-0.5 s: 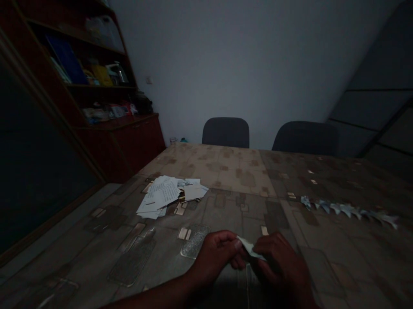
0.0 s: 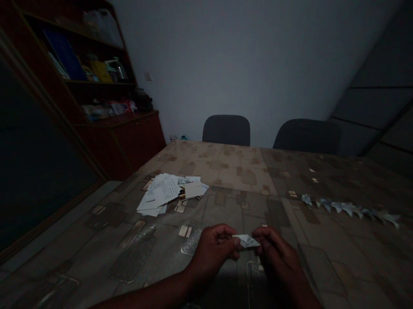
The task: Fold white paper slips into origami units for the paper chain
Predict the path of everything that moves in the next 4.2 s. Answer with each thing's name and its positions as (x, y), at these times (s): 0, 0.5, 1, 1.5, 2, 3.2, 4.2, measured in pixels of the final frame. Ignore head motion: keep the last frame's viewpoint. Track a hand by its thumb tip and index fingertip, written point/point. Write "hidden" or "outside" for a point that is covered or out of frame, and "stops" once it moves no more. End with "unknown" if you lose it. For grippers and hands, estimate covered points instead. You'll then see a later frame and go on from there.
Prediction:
folded white paper slip: (247, 241) (250, 245) (249, 247) (249, 248) (248, 250) (249, 243) (248, 244)
left hand: (244, 238)/(238, 241) (244, 246)/(243, 239) (244, 250)/(245, 243) (244, 251)/(245, 244) (247, 250)/(246, 249) (243, 247)/(244, 243) (238, 253)/(246, 251)
right hand: (260, 239)/(254, 242) (256, 242)/(250, 240) (254, 242)/(252, 238) (253, 244)/(249, 240) (252, 246)/(251, 244) (254, 241)/(252, 234) (255, 239)/(250, 233)

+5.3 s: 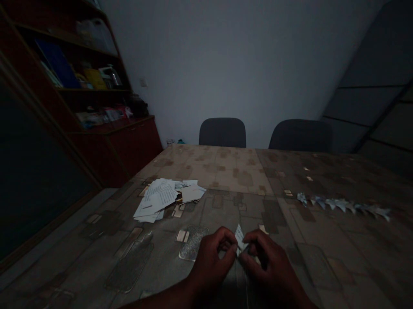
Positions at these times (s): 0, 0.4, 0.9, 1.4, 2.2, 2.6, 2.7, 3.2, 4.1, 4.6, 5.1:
folded white paper slip: (241, 241) (240, 243) (242, 249) (245, 250) (245, 256) stops
left hand: (235, 248)/(237, 251) (237, 255)/(239, 245) (241, 259)/(242, 239) (246, 263)/(241, 232) (247, 252)/(242, 235) (246, 250)/(241, 238) (245, 249)/(241, 238) (247, 252)/(244, 243) (251, 273)/(247, 246) (249, 271)/(248, 247) (247, 272)/(245, 246)
right hand: (246, 256)/(244, 247) (250, 252)/(245, 256) (251, 252)/(244, 254) (252, 250)/(245, 250) (254, 254)/(247, 255) (247, 258)/(245, 253) (247, 259)/(245, 252) (252, 254)/(246, 257) (255, 256)/(250, 259) (252, 255)/(247, 258) (256, 257)/(247, 258)

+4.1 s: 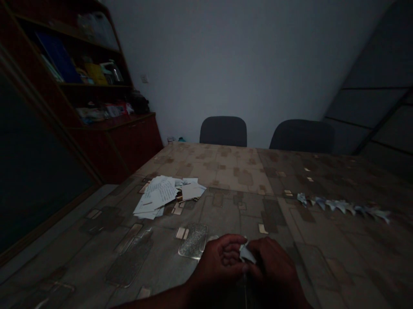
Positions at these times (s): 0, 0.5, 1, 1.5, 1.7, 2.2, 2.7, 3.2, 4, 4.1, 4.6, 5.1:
left hand: (250, 272)/(247, 244) (248, 269)/(247, 246) (245, 270)/(245, 244) (244, 260)/(245, 240) (244, 263)/(246, 246) (239, 260)/(245, 244) (241, 259)/(244, 255) (246, 250)/(239, 252) (240, 253)/(241, 253) (239, 252)/(240, 253) (243, 241)/(234, 247) (243, 243)/(234, 249)
right hand: (254, 255)/(249, 257) (251, 253)/(247, 256) (255, 256)/(247, 256) (254, 257)/(246, 256) (254, 256)/(246, 259) (245, 261)/(243, 256) (247, 255)/(242, 258) (250, 251)/(245, 249) (248, 253)/(242, 253) (247, 253)/(243, 256) (248, 247)/(243, 251) (246, 245)/(242, 253)

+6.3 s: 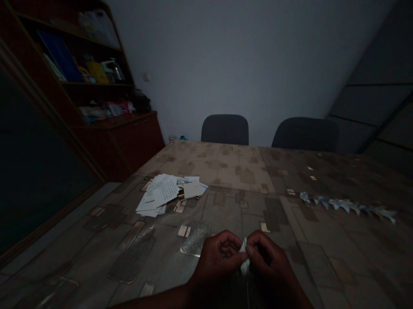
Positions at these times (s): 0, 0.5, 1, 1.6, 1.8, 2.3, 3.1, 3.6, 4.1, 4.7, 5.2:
folded white paper slip: (245, 256) (244, 256) (244, 254) (247, 254) (245, 251) (242, 247) (244, 255) (244, 257) (244, 250) (247, 242) (246, 245)
left hand: (246, 255)/(240, 252) (245, 257)/(240, 253) (244, 256)/(238, 247) (247, 254)/(244, 254) (246, 247)/(241, 255) (245, 241)/(238, 252) (244, 249)/(240, 252) (244, 247)/(239, 251) (241, 237)/(235, 244) (246, 244)/(239, 247) (246, 242)/(241, 252)
right hand: (248, 248)/(249, 255) (247, 247)/(249, 254) (250, 242)/(249, 248) (249, 239)/(252, 253) (250, 241)/(249, 252) (246, 247)/(247, 256) (244, 251)/(254, 260) (247, 252)/(254, 261) (248, 242)/(253, 257) (249, 241)/(251, 248) (249, 241)/(249, 246)

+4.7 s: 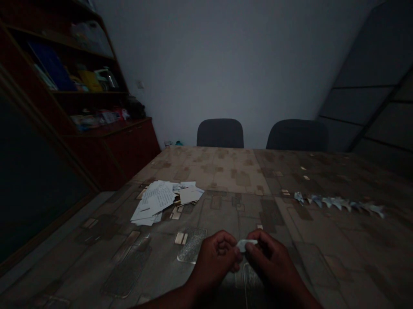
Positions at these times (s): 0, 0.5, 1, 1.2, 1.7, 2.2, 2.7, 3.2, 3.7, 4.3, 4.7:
folded white paper slip: (245, 245) (243, 249) (241, 246) (241, 246) (241, 247) (242, 249) (242, 250) (244, 251) (246, 256) stops
left hand: (243, 247)/(237, 251) (243, 246)/(238, 257) (242, 244)/(239, 255) (242, 243)/(240, 252) (241, 244)/(238, 251) (243, 245)/(239, 255) (243, 245)/(239, 255) (239, 251)/(240, 248) (241, 268)/(243, 266) (241, 267)/(240, 269) (241, 268)/(241, 269)
right hand: (246, 245)/(248, 251) (246, 245)/(246, 250) (245, 245)/(243, 244) (248, 243)/(244, 243) (245, 244)/(244, 247) (248, 240)/(247, 252) (248, 238)/(252, 256) (249, 240)/(252, 254) (252, 246)/(253, 249) (255, 243)/(253, 244) (253, 248)/(254, 247)

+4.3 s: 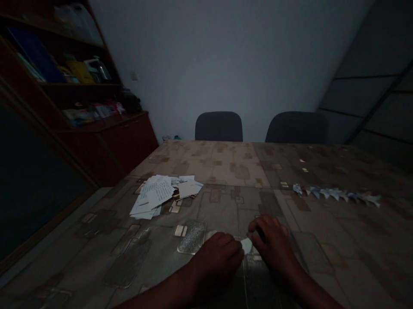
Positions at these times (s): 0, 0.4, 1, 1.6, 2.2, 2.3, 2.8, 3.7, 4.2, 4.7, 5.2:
folded white paper slip: (246, 245) (245, 246) (245, 246) (243, 247) (243, 247) (244, 246) (244, 248) (241, 256) (242, 261) (242, 258) (241, 256)
left hand: (240, 256)/(239, 258) (240, 257)/(240, 258) (240, 257)/(242, 257) (237, 257)/(237, 261) (235, 258)/(233, 264) (235, 259)/(233, 264) (234, 259)/(234, 261) (234, 257)/(237, 254) (236, 258)/(235, 263) (236, 258)/(239, 260) (241, 267)/(236, 273)
right hand: (253, 233)/(252, 234) (252, 238)/(253, 237) (249, 238)/(250, 239) (250, 236)/(249, 238) (246, 239)/(248, 239) (245, 245)/(247, 238) (250, 247)/(248, 239) (249, 252)/(247, 254) (242, 243)/(244, 244) (244, 235)/(247, 242) (247, 249)/(246, 250)

